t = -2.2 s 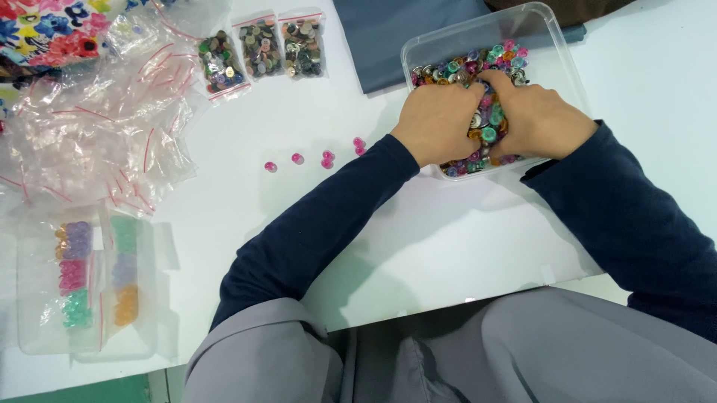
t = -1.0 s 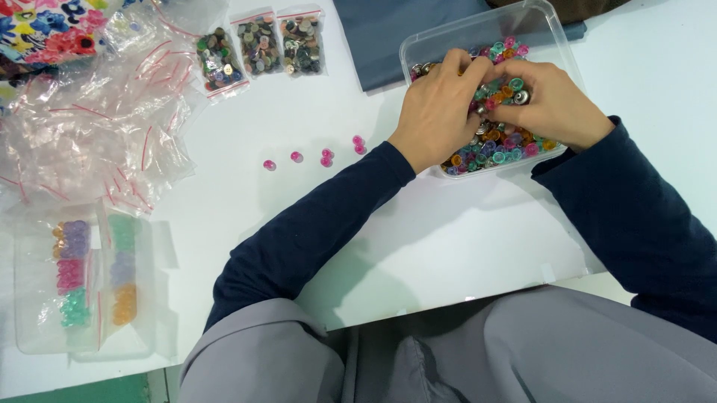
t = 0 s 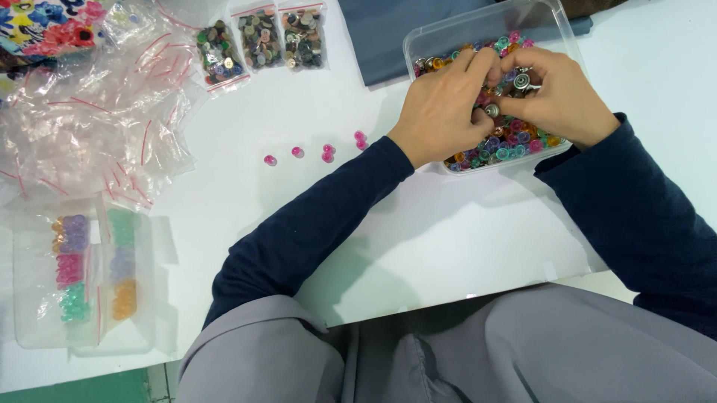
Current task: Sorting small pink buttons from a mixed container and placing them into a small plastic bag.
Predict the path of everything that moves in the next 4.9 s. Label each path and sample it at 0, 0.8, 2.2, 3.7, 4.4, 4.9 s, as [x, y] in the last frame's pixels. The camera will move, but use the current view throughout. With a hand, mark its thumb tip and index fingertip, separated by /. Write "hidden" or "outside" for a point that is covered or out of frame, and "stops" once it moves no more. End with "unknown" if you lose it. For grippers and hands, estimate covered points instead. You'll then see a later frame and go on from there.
pink button: hidden hidden [431, 61] [270, 170] [273, 175] [275, 179]
pink button: hidden hidden [504, 53] [299, 162] stops
left hand: [475, 115]/[486, 83] [477, 78]/[489, 68] [430, 70]/[437, 58] [267, 183]/[269, 173] [285, 172]/[278, 149] [438, 125]/[437, 105]
right hand: [500, 103]/[492, 85] [498, 62]/[506, 67] [508, 59]/[495, 52] [294, 170]/[290, 164] [291, 161]/[289, 147] [444, 130]/[443, 64]

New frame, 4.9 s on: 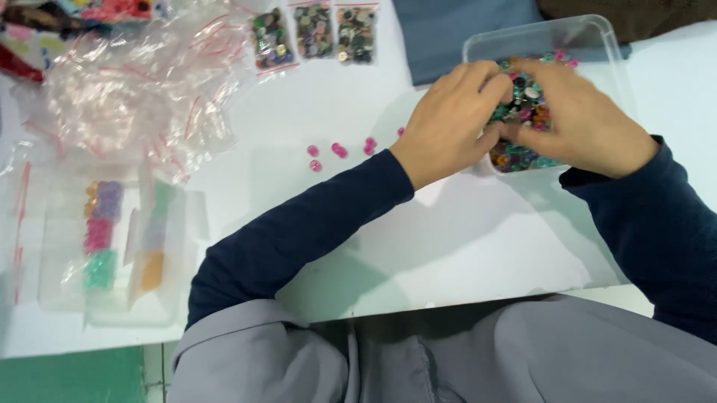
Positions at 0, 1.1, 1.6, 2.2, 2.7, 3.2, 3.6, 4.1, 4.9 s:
left hand: [492, 123]/[498, 103] [498, 126]/[505, 115] [508, 134]/[538, 55] [499, 124]/[504, 107] [515, 104]/[512, 96] [524, 104]/[525, 90] [531, 100]/[533, 83] [523, 119]/[503, 98] [511, 126]/[504, 89]
right hand: [499, 128]/[504, 66] [514, 141]/[520, 95] [524, 114]/[522, 85] [511, 128]/[518, 113] [537, 84]/[544, 107] [557, 89]/[539, 77] [560, 97]/[541, 72] [550, 73]/[529, 72] [525, 125]/[515, 91]

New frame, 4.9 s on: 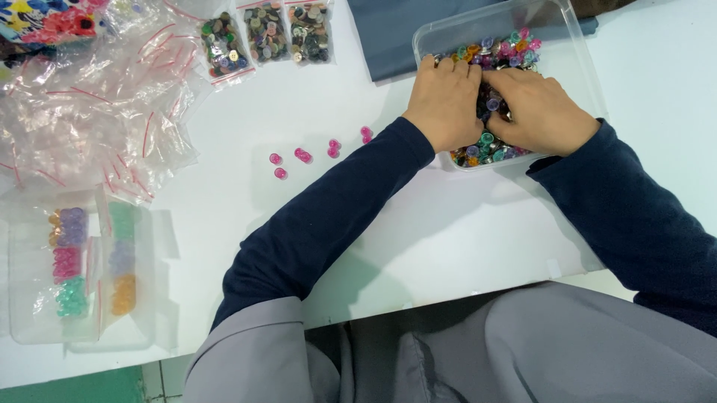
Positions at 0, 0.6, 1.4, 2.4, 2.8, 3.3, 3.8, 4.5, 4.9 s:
pink button: hidden hidden hidden [480, 55] [484, 87] [489, 79] [347, 90] [237, 177] [231, 182]
pink button: hidden hidden hidden hidden hidden hidden [406, 105] [261, 167] hidden
left hand: [480, 116]/[470, 78] [481, 90]/[475, 82] [485, 95]/[488, 72] [483, 63]/[486, 44] [482, 91]/[486, 83] [492, 87]/[491, 78] [349, 101]/[338, 82] [229, 183]/[223, 176] [225, 187]/[213, 181]
right hand: [493, 115]/[480, 80] [503, 96]/[490, 82] [514, 65]/[490, 70] [527, 56]/[510, 51] [510, 52]/[495, 44] [496, 72]/[504, 60] [412, 109]/[403, 99] [240, 167]/[247, 164] [222, 177]/[222, 173]

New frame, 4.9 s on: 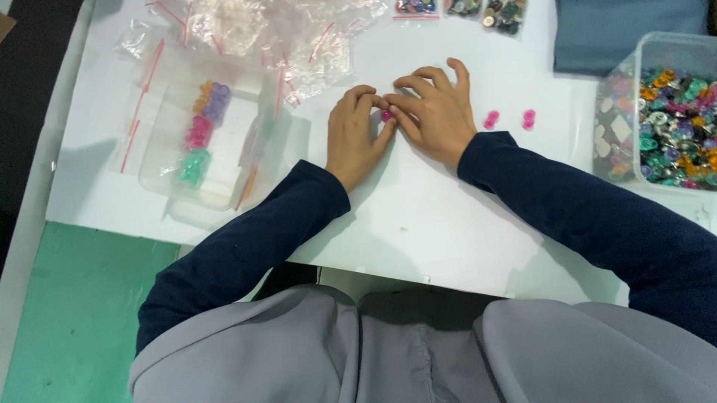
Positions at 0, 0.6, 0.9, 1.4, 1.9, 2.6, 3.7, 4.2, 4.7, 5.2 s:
small clear zip bag with red seal: hidden hidden [343, 77] [362, 82] [387, 115] [404, 156] [391, 170] [392, 167] [399, 159] [403, 161]
left hand: [391, 116]/[383, 107] [356, 115]/[333, 74] [363, 117]/[342, 79] [362, 95]/[357, 94] [412, 126]/[405, 121] [408, 135]/[414, 127] [420, 139]/[406, 141] [422, 148]/[405, 143] [417, 131]/[414, 138] [419, 134]/[417, 140]
right hand: [392, 106]/[389, 103] [344, 88]/[333, 77] [361, 79]/[357, 80] [409, 50]/[418, 5] [425, 118]/[427, 103] [448, 127]/[431, 123] [422, 141]/[422, 134] [418, 152]/[417, 138] [428, 148]/[428, 143] [431, 151]/[428, 146]

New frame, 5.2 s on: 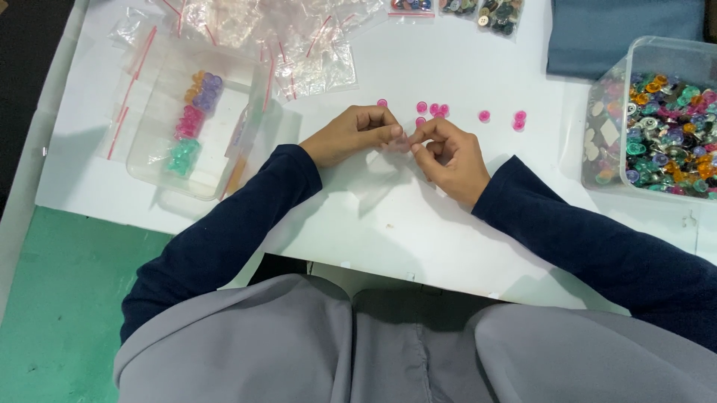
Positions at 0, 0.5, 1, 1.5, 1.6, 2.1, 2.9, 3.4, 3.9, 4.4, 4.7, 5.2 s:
small clear zip bag with red seal: [390, 159] [394, 165] [384, 144] [376, 144] [357, 130] [345, 119] [353, 124] [360, 125] [350, 116] [365, 125] stops
left hand: [405, 132]/[405, 138] [405, 130]/[416, 139] [380, 117]/[400, 114] [377, 113]/[400, 114] [364, 97]/[382, 108] [349, 79]/[375, 99] [358, 91]/[376, 101] [360, 99]/[383, 98] [343, 82]/[376, 88] [368, 107]/[389, 103] stops
right hand: [418, 149]/[415, 145] [428, 138]/[422, 131] [414, 121]/[410, 122] [414, 117]/[409, 111] [400, 133]/[402, 124] [414, 107]/[408, 100] [409, 87]/[401, 84] [393, 70]/[378, 67] [391, 120]/[387, 115] [393, 90]/[381, 78] [430, 122]/[424, 95] [443, 107]/[436, 110]

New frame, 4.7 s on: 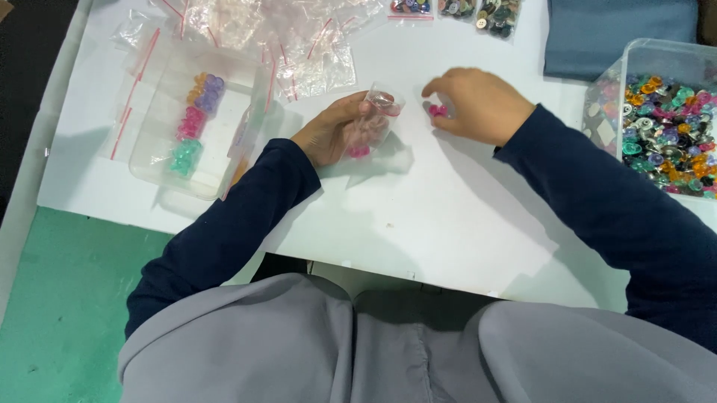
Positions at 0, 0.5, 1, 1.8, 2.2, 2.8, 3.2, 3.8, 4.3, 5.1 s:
small clear zip bag with red seal: [370, 123] [371, 122] [385, 129] [405, 123] [406, 124] [411, 130] [412, 129] [407, 124] [409, 113] [452, 92]
pink button: [434, 110] [443, 106] [413, 95] hidden hidden hidden hidden hidden hidden hidden
left hand: [371, 103]/[391, 101] [371, 103]/[393, 100] [388, 114]/[410, 105] [403, 93]/[428, 99] [405, 90]/[425, 97] [413, 110]/[434, 117] [414, 109]/[433, 109] [407, 98]/[433, 106] [394, 75]/[425, 93] [441, 113]/[441, 105]
right hand: [433, 122]/[427, 95] [446, 108]/[439, 110] [412, 102]/[412, 87] [476, 120]/[451, 87] [468, 123]/[459, 116] [473, 71]/[467, 62] [520, 131]/[506, 135] [441, 93]/[433, 80] [408, 136]/[418, 134] [446, 118]/[443, 115]

